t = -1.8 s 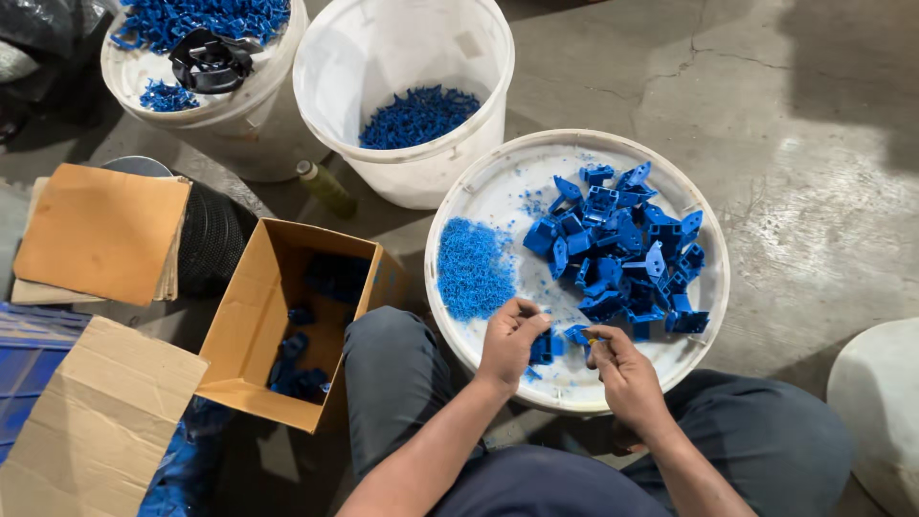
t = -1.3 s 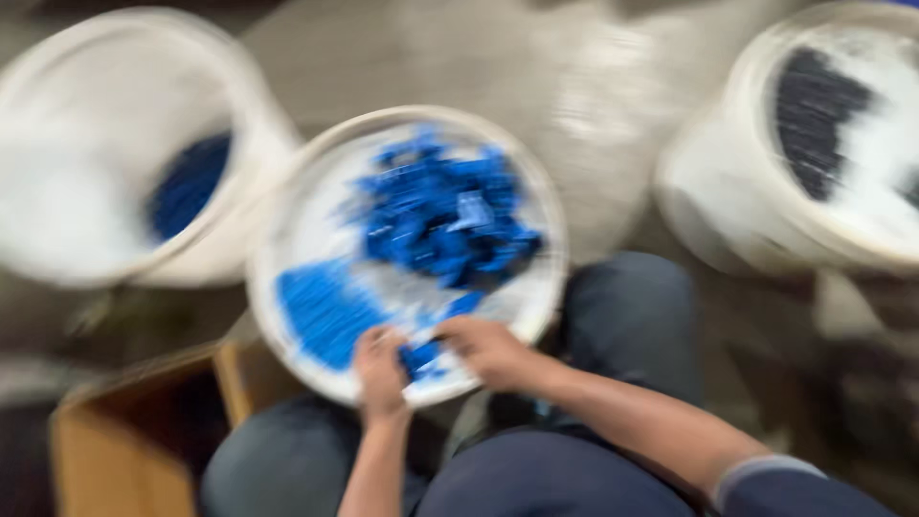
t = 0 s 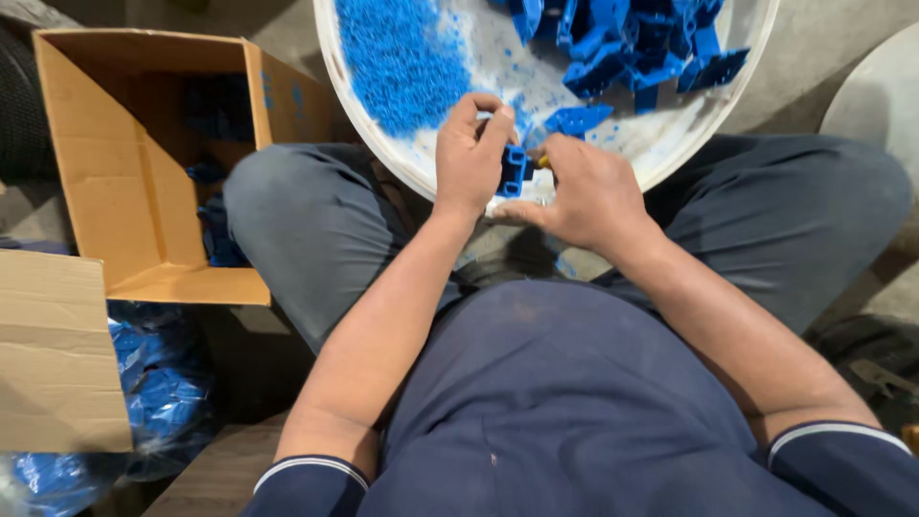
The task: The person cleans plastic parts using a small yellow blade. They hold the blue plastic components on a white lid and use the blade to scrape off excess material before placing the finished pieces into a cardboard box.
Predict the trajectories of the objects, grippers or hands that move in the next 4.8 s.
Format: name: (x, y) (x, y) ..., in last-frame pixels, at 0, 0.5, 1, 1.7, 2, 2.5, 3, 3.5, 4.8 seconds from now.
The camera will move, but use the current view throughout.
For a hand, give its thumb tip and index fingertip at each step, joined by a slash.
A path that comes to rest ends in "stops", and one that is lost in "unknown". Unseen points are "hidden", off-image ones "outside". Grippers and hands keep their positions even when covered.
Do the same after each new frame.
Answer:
blue plastic housing part: (513, 167) (511, 167) (513, 158) (517, 159) (520, 162) (519, 160) (521, 154) (524, 148) (521, 145)
yellow utility knife: (544, 161) (540, 182) (551, 173) (562, 146) (557, 147) (551, 166) (555, 146) (548, 155) (553, 161)
left hand: (508, 113)/(506, 116) (508, 114)/(503, 119) (499, 113)/(504, 116) (501, 114)/(519, 125) (506, 115)/(521, 129) (508, 117)/(510, 147) (499, 117)/(504, 149) (506, 116)/(509, 146) (511, 150)/(509, 141)
right hand: (504, 213)/(542, 160) (501, 207)/(551, 191) (520, 184)/(547, 183) (515, 183)/(561, 160) (516, 179)/(559, 161) (518, 182)/(553, 180) (515, 180)/(556, 153) (514, 177)/(552, 159) (513, 181)/(557, 171)

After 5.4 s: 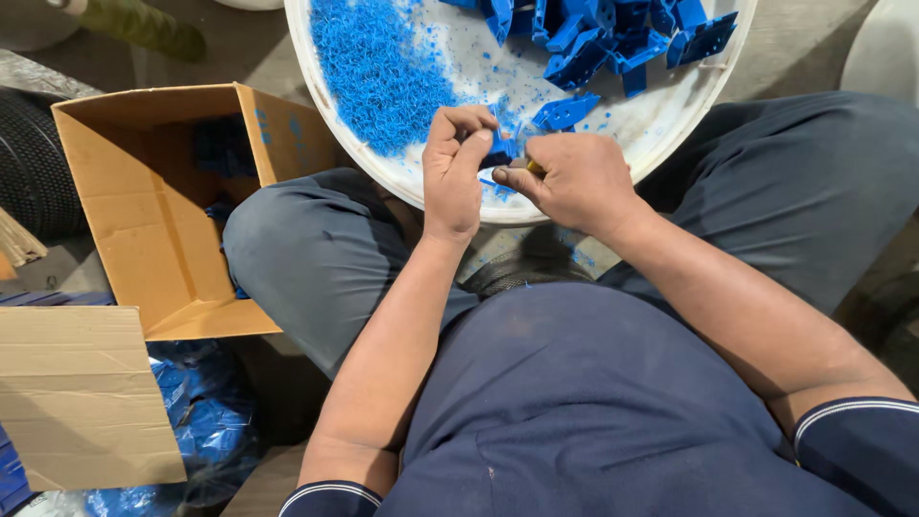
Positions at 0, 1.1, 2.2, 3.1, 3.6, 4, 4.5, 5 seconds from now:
blue plastic housing part: (497, 144) (495, 162) (492, 158) (487, 154) (482, 158) (504, 185) (515, 151) (520, 125)
yellow utility knife: (534, 167) (522, 149) (519, 172) (522, 180) (525, 163) (547, 163) (571, 115) (568, 126)
left hand: (486, 136)/(481, 130) (491, 117)/(493, 141) (486, 114)/(488, 139) (473, 109)/(481, 130) (442, 135)/(449, 128) (486, 143)/(504, 156) (536, 135)/(518, 127) (517, 81)/(511, 91)
right hand: (494, 181)/(541, 173) (489, 218)/(523, 150) (490, 208)/(519, 170) (485, 203)/(534, 187) (491, 200)/(510, 166) (516, 203)/(536, 153) (581, 104)/(564, 99) (574, 136)/(562, 118)

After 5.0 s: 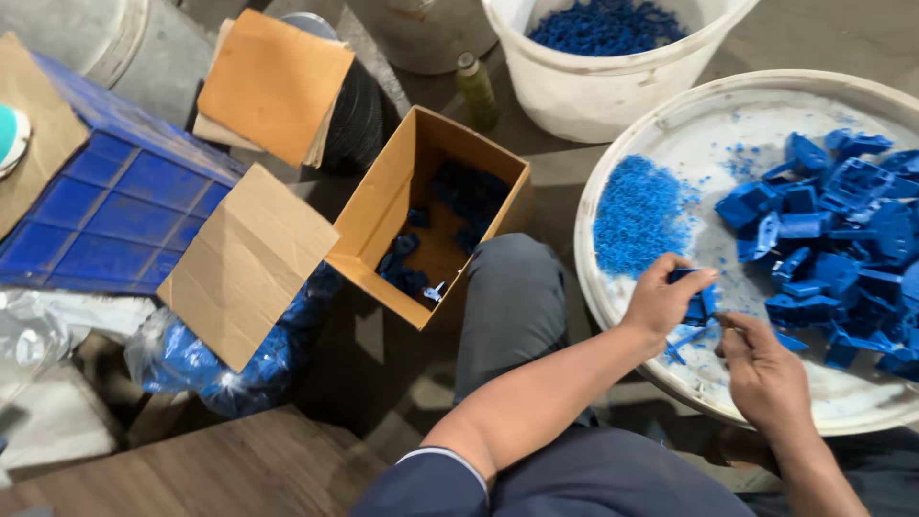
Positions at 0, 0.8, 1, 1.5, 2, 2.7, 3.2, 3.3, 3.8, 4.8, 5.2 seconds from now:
blue plastic housing part: (696, 299) (690, 278) (696, 281) (693, 280) (679, 287) (672, 295) (673, 299) (673, 300) (671, 299) (676, 298) (663, 300)
yellow utility knife: (727, 325) (729, 311) (723, 309) (709, 313) (709, 315) (701, 311) (704, 309) (702, 310) (700, 310) (694, 316) (702, 316)
left hand: (717, 270)/(704, 274) (677, 262)/(680, 256) (684, 269)/(685, 262) (690, 271)/(685, 266) (684, 254)/(678, 265) (686, 257)/(672, 277) (687, 260)/(671, 280) (687, 260)/(671, 280) (687, 260)/(669, 280) (700, 269)/(665, 281) (692, 266)/(668, 281)
right hand: (729, 334)/(723, 316) (686, 311)/(717, 308) (679, 310)/(714, 311) (677, 303)/(704, 322) (670, 316)/(700, 318) (659, 319)/(696, 313) (657, 320)/(698, 312) (657, 321)/(698, 313) (656, 321)/(696, 313) (657, 326)/(692, 322) (657, 328)/(696, 317)

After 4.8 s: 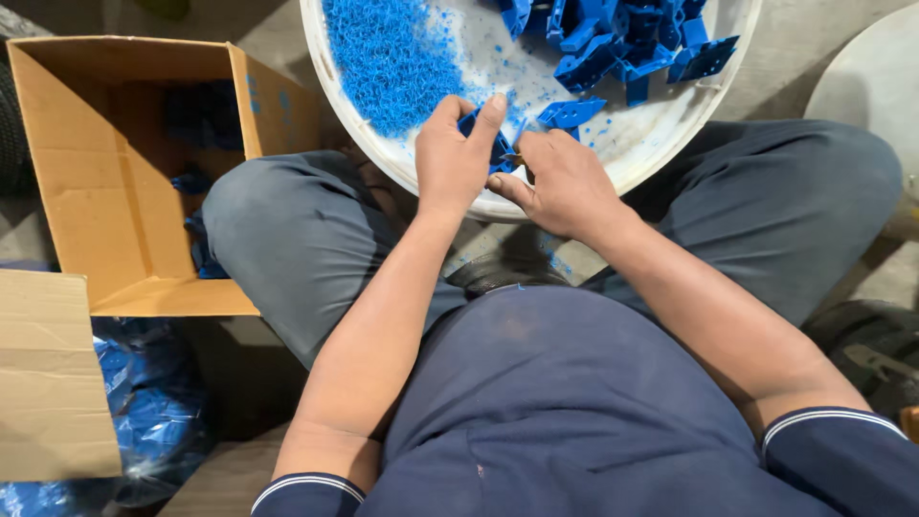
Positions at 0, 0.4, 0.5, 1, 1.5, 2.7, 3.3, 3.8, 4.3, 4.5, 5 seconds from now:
blue plastic housing part: (497, 146) (486, 155) (488, 158) (493, 160) (494, 156) (479, 145) (495, 158) (519, 146) (462, 95) (444, 83) (443, 110)
yellow utility knife: (523, 155) (525, 156) (523, 160) (523, 177) (523, 163) (530, 154) (537, 138) (556, 132) (565, 87) (531, 111) (508, 155)
left hand: (501, 101)/(479, 130) (493, 102)/(482, 129) (499, 106)/(485, 134) (504, 111)/(491, 139) (502, 109)/(496, 132) (457, 94)/(467, 120) (486, 117)/(479, 127) (506, 127)/(508, 127) (466, 65)/(446, 61) (415, 49)/(414, 54) (421, 66)/(419, 73)
right hand: (493, 187)/(525, 162) (490, 195)/(521, 159) (486, 197)/(520, 160) (485, 199)/(532, 180) (482, 197)/(520, 161) (492, 194)/(507, 140) (506, 163)/(519, 141) (529, 141)/(531, 119) (563, 108)/(561, 69) (545, 144)/(526, 100) (534, 181)/(504, 136)

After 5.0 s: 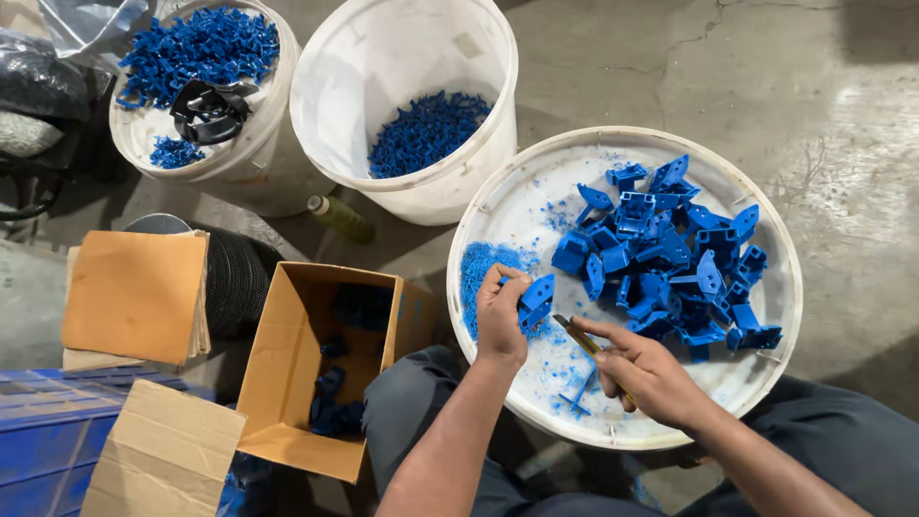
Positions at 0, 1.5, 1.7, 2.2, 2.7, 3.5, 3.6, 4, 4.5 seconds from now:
blue plastic housing part: (534, 303) (541, 291) (544, 290) (545, 289) (546, 291) (556, 298) (555, 301) (553, 301) (553, 287)
yellow utility knife: (580, 336) (572, 325) (579, 315) (567, 306) (575, 322) (575, 329) (584, 321) (576, 335) (586, 303)
left hand: (523, 278)/(521, 282) (527, 273)/(526, 277) (530, 272)/(528, 279) (531, 269)/(527, 280) (532, 271)/(528, 280) (545, 280)/(541, 286) (545, 282)/(542, 288) (545, 282)/(541, 286) (549, 275)/(547, 264)
right hand: (599, 357)/(578, 323) (580, 341)/(568, 313) (584, 330)/(569, 308) (585, 329)/(573, 312) (581, 339)/(569, 313) (586, 345)/(570, 318) (589, 344)/(576, 319) (587, 351)/(575, 327) (603, 333)/(593, 297)

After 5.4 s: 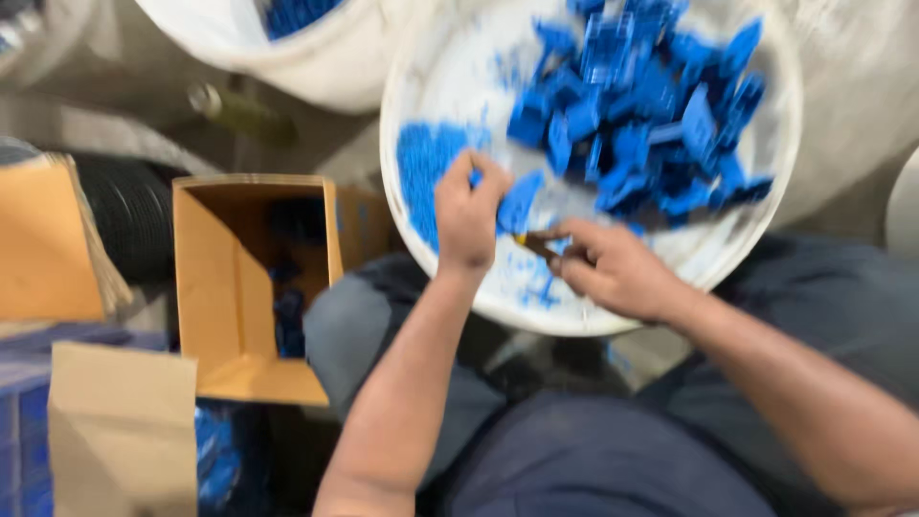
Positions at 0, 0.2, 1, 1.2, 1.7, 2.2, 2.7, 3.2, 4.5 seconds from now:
blue plastic housing part: (514, 203) (517, 208) (492, 193) (494, 186) (547, 206) (517, 220) (517, 221) (518, 218) (501, 208)
yellow utility knife: (537, 246) (549, 240) (548, 221) (555, 206) (595, 172) (548, 244) (543, 238) (541, 236) (577, 208)
left hand: (504, 173)/(500, 183) (507, 180)/(503, 190) (477, 164)/(475, 177) (474, 158)/(475, 171) (564, 250)/(555, 179) (538, 275)/(538, 201) (539, 270)/(540, 203) (551, 258)/(539, 203) (553, 231)/(513, 179)
right hand: (559, 263)/(539, 233) (560, 261)/(543, 229) (566, 243)/(555, 212) (563, 231)/(559, 201) (594, 201)/(579, 180) (563, 251)/(563, 230) (553, 251)/(558, 230) (558, 247)/(558, 224) (590, 216)/(581, 224)

